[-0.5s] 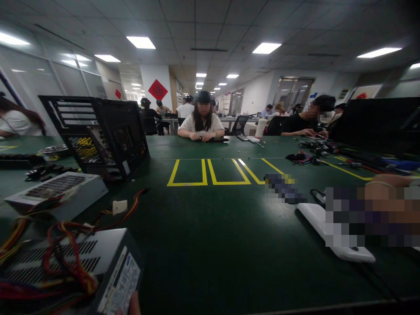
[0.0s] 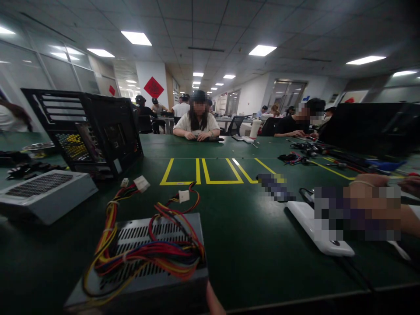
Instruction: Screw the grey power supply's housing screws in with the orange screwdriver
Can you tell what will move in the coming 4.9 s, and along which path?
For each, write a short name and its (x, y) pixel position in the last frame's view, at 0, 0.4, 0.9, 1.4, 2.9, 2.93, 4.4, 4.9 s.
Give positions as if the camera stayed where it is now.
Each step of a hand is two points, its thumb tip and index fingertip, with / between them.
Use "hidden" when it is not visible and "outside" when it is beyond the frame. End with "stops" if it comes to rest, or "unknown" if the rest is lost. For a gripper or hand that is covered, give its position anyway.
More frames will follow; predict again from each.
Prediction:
grey power supply with coloured cables: hidden hidden (208, 214) (202, 192) (198, 180) stops
orange and black screwdriver: hidden hidden (254, 257) (243, 218) (231, 201) (231, 201) (239, 181) (229, 186)

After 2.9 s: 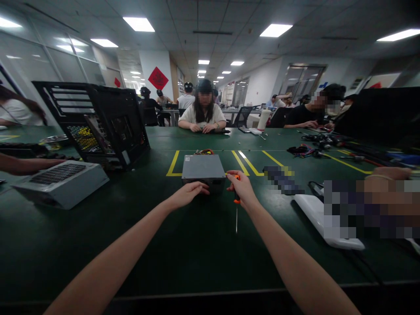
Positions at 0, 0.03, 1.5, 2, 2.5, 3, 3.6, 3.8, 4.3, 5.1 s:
orange and black screwdriver: (237, 192) (237, 192) (246, 171) (236, 175) (232, 179) (233, 204) (205, 242) (202, 245) (209, 232) (217, 220)
left hand: (202, 188)/(208, 188) (200, 188)/(207, 188) (208, 200)/(207, 198) (205, 205)/(205, 196) (205, 207)/(207, 197) (196, 199)/(198, 189) (192, 191)/(192, 193) (195, 193)/(194, 193) (190, 186)/(191, 181) (186, 181)/(189, 174)
right hand: (228, 174)/(228, 173) (228, 174)/(228, 173) (253, 144)/(255, 143) (243, 148)/(247, 147) (235, 155)/(236, 157) (245, 208)/(243, 194) (204, 244)/(206, 238) (200, 240)/(201, 238) (207, 227)/(209, 229) (217, 216)/(217, 217)

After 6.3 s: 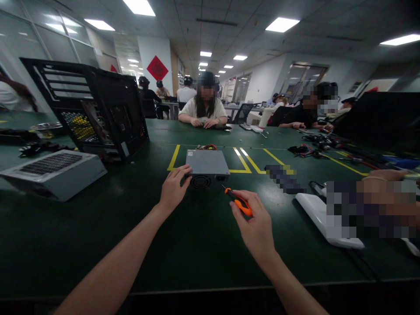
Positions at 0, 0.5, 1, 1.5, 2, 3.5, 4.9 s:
orange and black screwdriver: (236, 200) (230, 190) (231, 198) stops
left hand: (189, 177)/(193, 170) (204, 187)/(210, 175) (202, 187)/(212, 175) (203, 188)/(210, 178) (202, 187)/(208, 183) (202, 189)/(213, 180) (202, 189)/(213, 181)
right hand: (234, 202)/(232, 195) (230, 201)/(226, 198) (230, 209)/(226, 208) (232, 207)/(227, 203) (232, 208)/(225, 206) (234, 204)/(229, 199) (234, 204)/(230, 197)

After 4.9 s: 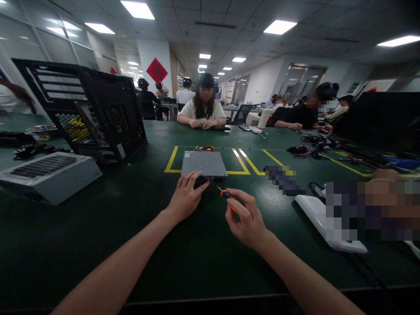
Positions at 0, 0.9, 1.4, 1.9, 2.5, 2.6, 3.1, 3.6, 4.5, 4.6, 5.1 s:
orange and black screwdriver: (230, 200) (229, 197) (230, 199) (232, 203) (226, 201) (225, 201) (223, 207) (221, 212) stops
right hand: (230, 208)/(226, 201) (232, 206)/(227, 199) (231, 210)/(223, 206) (230, 211)/(224, 207) (226, 212)/(220, 207) (228, 212)/(221, 206) (222, 213)/(219, 205) (220, 221)/(217, 219) (216, 225)/(214, 220) stops

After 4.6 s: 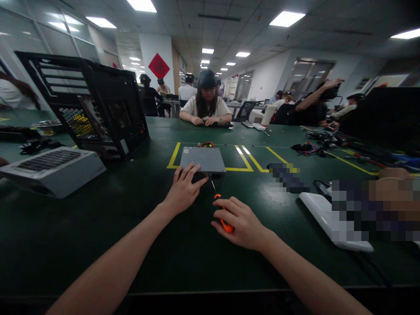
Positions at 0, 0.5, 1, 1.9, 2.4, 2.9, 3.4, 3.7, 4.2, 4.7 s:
orange and black screwdriver: (222, 211) (224, 209) (225, 210) (234, 208) (234, 210) (234, 217) (220, 225) stops
left hand: (198, 186)/(208, 179) (198, 187)/(209, 179) (199, 186)/(209, 178) (194, 185)/(199, 181) (197, 191)/(199, 192) (193, 186)/(196, 187) (196, 177)/(197, 176) (197, 179)/(200, 177) (199, 178)/(203, 179) (200, 179)/(203, 181)
right hand: (217, 223)/(215, 217) (218, 222)/(216, 214) (218, 221)/(219, 221) (228, 217)/(227, 219) (228, 217)/(227, 219) (227, 227)/(225, 228) (216, 249)/(215, 244) (218, 247)/(217, 244) (218, 246)/(218, 244) (216, 250)/(218, 246)

